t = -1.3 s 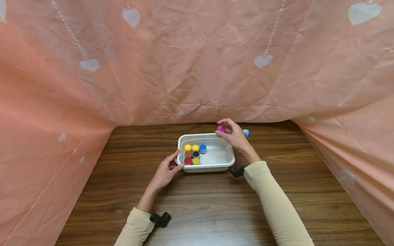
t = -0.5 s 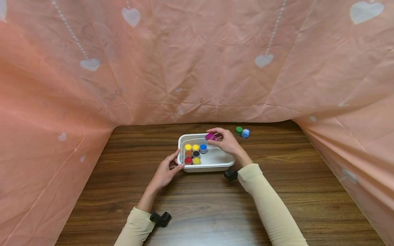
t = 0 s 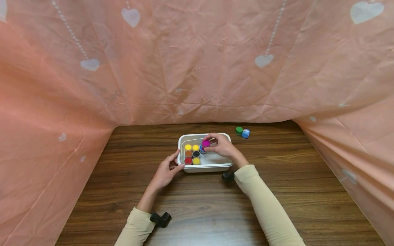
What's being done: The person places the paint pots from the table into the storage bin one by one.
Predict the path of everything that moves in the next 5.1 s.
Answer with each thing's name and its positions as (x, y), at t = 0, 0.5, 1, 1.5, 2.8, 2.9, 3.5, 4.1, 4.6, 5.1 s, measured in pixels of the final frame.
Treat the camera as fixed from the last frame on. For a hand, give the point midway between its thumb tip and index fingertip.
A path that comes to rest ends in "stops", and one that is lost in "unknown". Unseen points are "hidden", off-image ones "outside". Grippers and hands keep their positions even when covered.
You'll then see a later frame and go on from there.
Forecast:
magenta paint pot: (206, 144) (205, 148) (204, 152) (205, 153) stops
right hand: (207, 145) (206, 150) (206, 153) (207, 154) (207, 156) (207, 156) (216, 138) (242, 124) (248, 129) (248, 134)

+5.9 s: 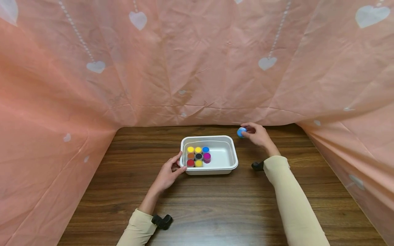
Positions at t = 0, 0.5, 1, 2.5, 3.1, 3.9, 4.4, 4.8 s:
light blue paint pot: (241, 133) (235, 132) (227, 135) (208, 158) (208, 162) stops
right hand: (245, 129) (237, 129) (228, 136) (209, 159) (210, 163) (210, 164) (213, 153) (237, 129)

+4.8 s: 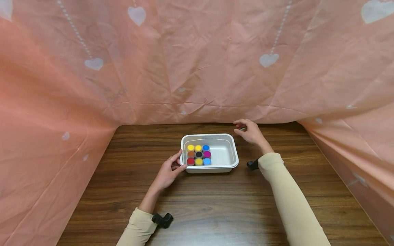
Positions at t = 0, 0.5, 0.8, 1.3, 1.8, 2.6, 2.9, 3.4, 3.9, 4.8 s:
green paint pot: (242, 131) (243, 132) (244, 135) (243, 134) (239, 128) (231, 129) (227, 132) (221, 134) (218, 139) (214, 145)
right hand: (237, 127) (244, 131) (245, 135) (243, 131) (242, 127) (232, 129) (227, 132) (222, 134) (219, 139) (216, 145)

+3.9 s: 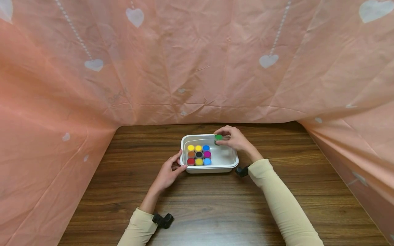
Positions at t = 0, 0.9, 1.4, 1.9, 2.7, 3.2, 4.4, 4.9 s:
green paint pot: (219, 139) (214, 145) stops
right hand: (219, 139) (216, 145) (216, 147) (215, 148) (215, 146) (216, 146) (223, 143) (229, 145)

